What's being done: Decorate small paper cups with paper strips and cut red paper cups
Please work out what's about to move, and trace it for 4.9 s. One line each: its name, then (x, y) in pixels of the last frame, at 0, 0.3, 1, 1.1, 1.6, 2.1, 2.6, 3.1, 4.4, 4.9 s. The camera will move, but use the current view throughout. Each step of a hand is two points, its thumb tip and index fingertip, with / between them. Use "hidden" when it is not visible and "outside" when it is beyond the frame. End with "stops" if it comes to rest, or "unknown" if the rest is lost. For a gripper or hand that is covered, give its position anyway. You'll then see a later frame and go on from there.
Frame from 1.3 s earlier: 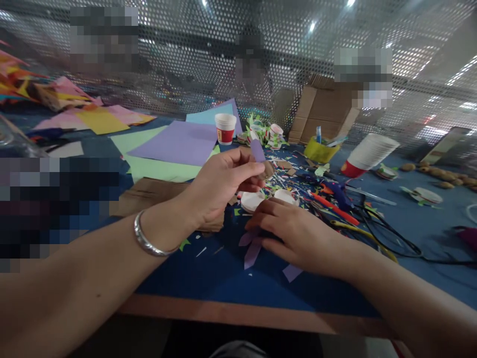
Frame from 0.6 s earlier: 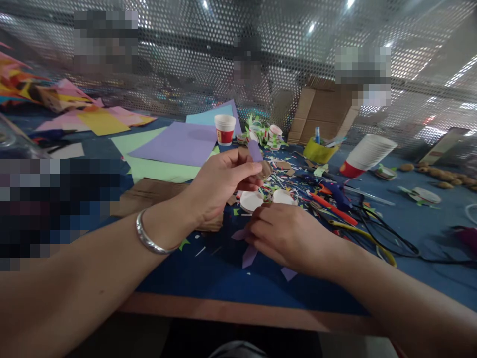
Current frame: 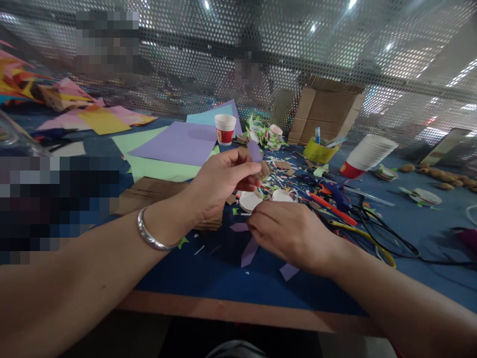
cardboard piece with purple paper tab: (259, 160) (257, 163) (257, 168) (259, 171) (255, 166) (253, 158) (254, 158) (256, 166) (268, 172) (270, 174)
pointed purple paper strip: (241, 227) (243, 226) (251, 210) (251, 208) hidden hidden hidden (267, 208) (278, 191) (282, 190)
left hand: (267, 165)/(259, 169) (264, 168)/(256, 171) (263, 174)/(257, 177) (267, 177)/(261, 179) (265, 170)/(259, 171) (260, 162)/(257, 165) (260, 166)/(257, 167) (263, 171)/(263, 171) (276, 178)/(265, 179) (281, 181)/(267, 181)
right hand: (252, 227)/(255, 233) (258, 226)/(255, 228) (268, 219)/(258, 221) (269, 218)/(261, 218) (276, 196)/(273, 191) (285, 202)/(281, 200) (283, 204)/(276, 209) (277, 214)/(267, 215) (279, 190)/(283, 195) (283, 187)/(287, 194)

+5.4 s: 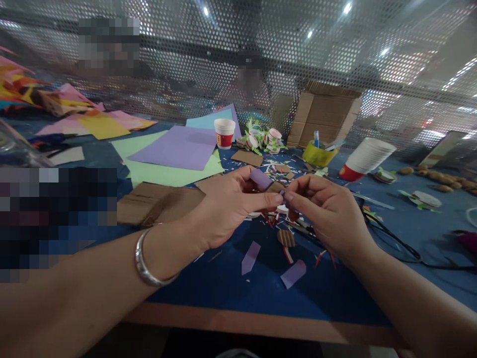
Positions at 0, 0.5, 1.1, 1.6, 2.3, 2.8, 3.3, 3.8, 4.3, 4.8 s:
cardboard piece with purple paper tab: (268, 183) (265, 183) (263, 179) (270, 183) (263, 203) (261, 209) (267, 205) (264, 197) (267, 197) (262, 195)
pointed purple paper strip: (283, 196) (281, 200) (283, 198) (289, 210) (282, 219) (280, 223) (284, 213) (282, 204) (282, 202) (281, 200)
left hand: (289, 196)/(271, 189) (286, 199)/(267, 187) (284, 191)/(271, 181) (289, 197)/(277, 192) (239, 151)/(240, 161) (268, 176)/(262, 180) (278, 192)/(278, 157) (278, 202)/(271, 182) (285, 200)/(268, 184) (275, 196)/(269, 179)
right hand: (282, 192)/(288, 199) (279, 196)/(283, 201) (282, 192)/(284, 201) (282, 193)/(282, 201) (276, 207)/(278, 217) (275, 213)/(276, 222) (284, 206)/(284, 216) (275, 205)/(279, 213) (280, 200)/(284, 209) (283, 196)/(287, 208)

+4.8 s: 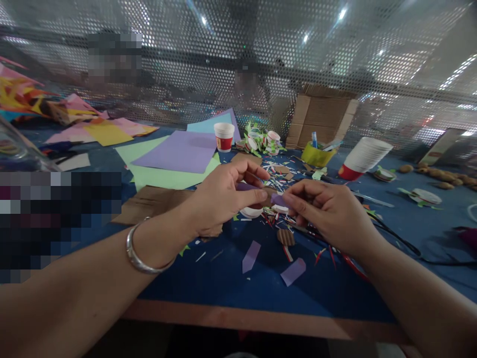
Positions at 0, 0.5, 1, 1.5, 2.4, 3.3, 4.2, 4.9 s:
cardboard piece with purple paper tab: (261, 195) (258, 218) (248, 233) (250, 232) (248, 226) (246, 221) (254, 210) (264, 201)
pointed purple paper strip: (279, 200) (279, 222) (269, 234) (268, 238) (265, 228) (259, 223) (270, 216) (281, 206)
white paper cup bottom: (251, 210) (251, 210) (251, 210) (251, 210) (251, 210) (252, 199) (246, 179) (254, 199)
left hand: (273, 196)/(267, 180) (268, 221)/(268, 214) (249, 205)/(251, 210) (250, 234)/(250, 230) (248, 229)/(250, 228) (249, 194)/(253, 192) (247, 194)/(252, 169) (253, 214)/(269, 177)
right hand: (281, 196)/(285, 207) (304, 174)/(302, 188) (305, 182)/(307, 198) (303, 189)/(306, 201) (279, 227)/(274, 226) (271, 226)/(273, 233) (275, 213)/(274, 219) (285, 200)/(285, 211)

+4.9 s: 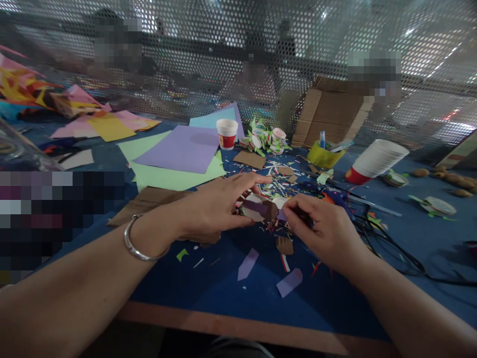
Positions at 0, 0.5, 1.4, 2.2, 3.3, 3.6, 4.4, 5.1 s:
cardboard piece with purple paper tab: (265, 210) (266, 211) (264, 205) (262, 204) (256, 223) (249, 230) stops
pointed purple paper strip: (282, 215) (282, 215) (283, 207) (282, 207) (268, 227) stops
white paper cup bottom: (254, 207) (266, 214) (267, 207) (267, 206) (256, 230) stops
white paper cup bottom: (281, 204) hidden hidden hidden (281, 207) (279, 207) (280, 193) (281, 200)
left hand: (253, 221)/(271, 184) (269, 231)/(282, 190) (275, 223)/(280, 183) (274, 225)/(278, 182) (265, 233)/(271, 206) (267, 217)/(277, 203) (274, 195)/(266, 194) (278, 199)/(272, 201)
right hand: (286, 210)/(286, 220) (286, 212)/(282, 217) (288, 203)/(288, 199) (289, 203)/(289, 198) (294, 216)/(287, 217) (291, 215)/(287, 219) (290, 200)/(290, 189) (276, 216)/(284, 191)

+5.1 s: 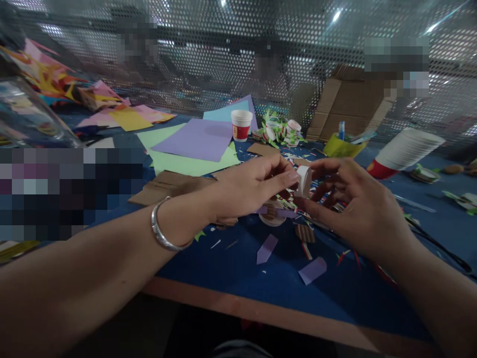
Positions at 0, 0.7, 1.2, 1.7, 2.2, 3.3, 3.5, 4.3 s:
cardboard piece with purple paper tab: (269, 211) (271, 204) (272, 203) (276, 200) (276, 202) (280, 192) (279, 195) hidden
pointed purple paper strip: (286, 214) (282, 200) hidden hidden hidden hidden hidden hidden
white paper cup bottom: (272, 215) (270, 203) (272, 201) (276, 198) (276, 200) hidden hidden hidden
white paper cup bottom: (303, 181) (291, 199) (290, 202) (291, 201) (291, 203) (297, 197) (296, 201) (304, 193)
left hand: (302, 177)/(293, 181) (276, 217)/(274, 198) (280, 217)/(282, 195) (282, 216)/(287, 192) (287, 223)/(288, 195) (294, 207)/(295, 185) (297, 213)/(297, 189) (300, 191)/(290, 186)
right hand: (296, 199)/(305, 173) (288, 216)/(290, 190) (288, 216)/(288, 190) (290, 217)/(290, 193) (288, 219)/(289, 193) (295, 213)/(295, 190) (294, 215)/(294, 192) (299, 205)/(303, 189)

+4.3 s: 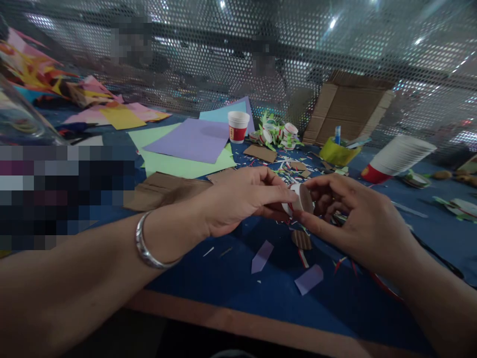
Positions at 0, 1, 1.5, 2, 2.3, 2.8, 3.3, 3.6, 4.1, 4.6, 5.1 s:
cardboard piece with purple paper tab: hidden (283, 195) (282, 194) (279, 190) (277, 189) (280, 191) (279, 189) (278, 187) (277, 189) (279, 182) (276, 180)
white paper cup bottom: (302, 199) (300, 201) (299, 203) (296, 202) (290, 207) (291, 208) (291, 207) (291, 205) (294, 204) (294, 195) (292, 192)
left hand: (297, 197)/(287, 191) (291, 206)/(294, 182) (292, 204)/(294, 184) (299, 202)/(292, 178) (298, 197)/(289, 182) (304, 208)/(295, 188) (300, 211)/(293, 184) (301, 209)/(290, 184) (300, 209)/(291, 186) (301, 203)/(292, 173) (296, 202)/(288, 173)
right hand: (296, 211)/(301, 195) (288, 217)/(298, 198) (286, 219)/(298, 202) (288, 220)/(292, 197) (289, 221)/(288, 198) (290, 222)/(291, 206) (286, 224)/(290, 206) (291, 223)/(287, 203) (291, 225)/(290, 205) (293, 217)/(293, 196) (292, 210)/(290, 193)

